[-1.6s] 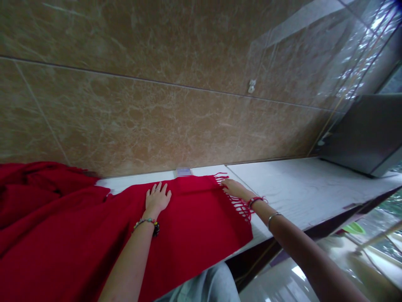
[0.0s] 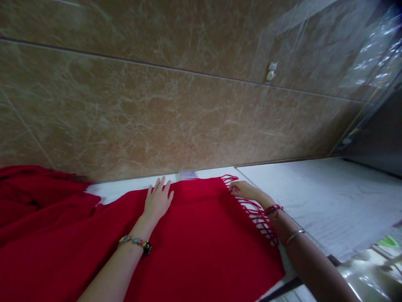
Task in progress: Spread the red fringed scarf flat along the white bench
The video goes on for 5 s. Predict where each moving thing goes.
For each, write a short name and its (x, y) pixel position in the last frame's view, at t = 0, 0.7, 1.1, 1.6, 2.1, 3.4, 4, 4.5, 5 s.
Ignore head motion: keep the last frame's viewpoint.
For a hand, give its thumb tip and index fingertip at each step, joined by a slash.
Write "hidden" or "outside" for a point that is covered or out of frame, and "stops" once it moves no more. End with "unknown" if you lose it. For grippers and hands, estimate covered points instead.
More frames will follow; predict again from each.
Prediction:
red fringed scarf: (119, 235) (121, 235) (123, 231) (124, 229) (124, 230) (125, 227) (127, 230) (134, 236) (134, 236)
right hand: (235, 193)/(231, 194) (234, 188)/(232, 188) (248, 180)/(241, 179) (231, 183)/(222, 178) (228, 183)/(222, 176) (239, 176)/(237, 174) (248, 190)/(243, 183) (262, 206)/(255, 207) (260, 223)/(250, 222)

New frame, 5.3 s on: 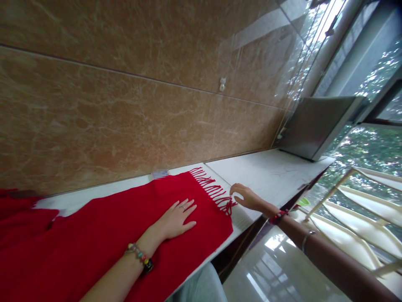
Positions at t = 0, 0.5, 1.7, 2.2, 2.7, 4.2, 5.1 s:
right hand: (237, 197)/(230, 197) (239, 205)/(233, 209) (223, 206)/(220, 209) (222, 208)/(222, 207) (232, 197)/(225, 197) (239, 209)/(235, 213) (222, 194)/(219, 196)

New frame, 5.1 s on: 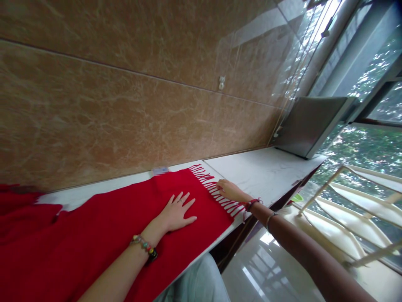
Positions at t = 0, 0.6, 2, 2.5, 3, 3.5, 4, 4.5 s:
red fringed scarf: (110, 237) (111, 236) (112, 233) (114, 228) (112, 230) (95, 239) (35, 273) (28, 282)
right hand: (220, 190)/(217, 192) (211, 180)/(212, 177) (199, 170)/(197, 169) (194, 168)/(195, 166) (203, 167)/(201, 165) (180, 190)/(178, 182) (180, 190)/(177, 181) (191, 202)/(185, 193)

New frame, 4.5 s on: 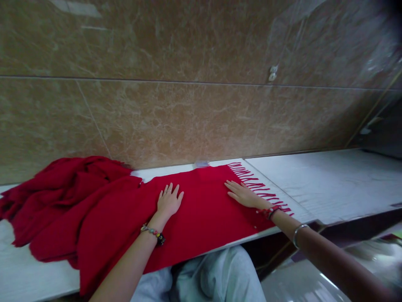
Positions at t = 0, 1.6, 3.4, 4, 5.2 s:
red fringed scarf: (132, 214) (150, 205) (135, 228) (139, 221) (148, 197)
right hand: (229, 193)/(224, 184) (247, 176)/(240, 172) (265, 191)/(258, 195) (244, 187)/(237, 184) (235, 168)/(231, 161)

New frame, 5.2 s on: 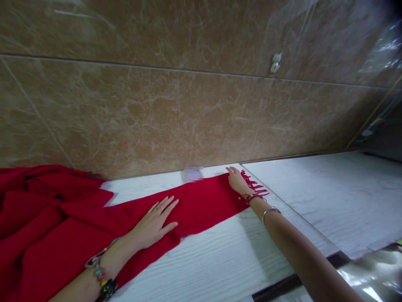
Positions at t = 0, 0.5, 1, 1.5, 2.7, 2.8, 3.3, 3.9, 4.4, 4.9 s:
red fringed scarf: (116, 221) (106, 223) (100, 228) (87, 231) (92, 238) (91, 237) (97, 234) (101, 231) (106, 230) (107, 228)
left hand: (175, 223)/(178, 201) (166, 233)/(175, 213) (154, 239)/(161, 209) (147, 229)/(153, 227) (171, 249)/(178, 221) (169, 249)/(177, 221) (171, 245)/(180, 232) (171, 240)/(180, 222) (171, 239)/(179, 219) (169, 241)/(177, 220)
right hand: (232, 177)/(227, 168) (223, 184)/(218, 183) (208, 217)/(200, 216) (216, 208)/(210, 212) (204, 228)/(201, 224) (208, 227)/(205, 224) (236, 220)/(230, 221) (247, 222)/(236, 218) (253, 218)/(247, 222) (258, 218)/(249, 218)

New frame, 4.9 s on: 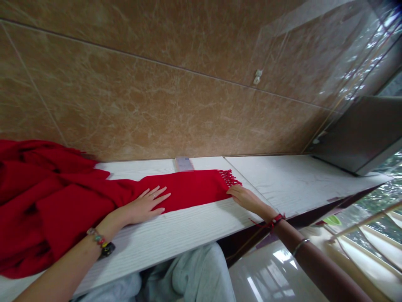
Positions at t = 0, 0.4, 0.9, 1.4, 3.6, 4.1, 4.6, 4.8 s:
red fringed scarf: (110, 198) (111, 199) (116, 193) (119, 195) (121, 194) stops
right hand: (232, 194)/(226, 195) (234, 193)/(233, 197) (211, 179)/(208, 173) (234, 181)/(232, 175) (219, 172)/(219, 174) unknown

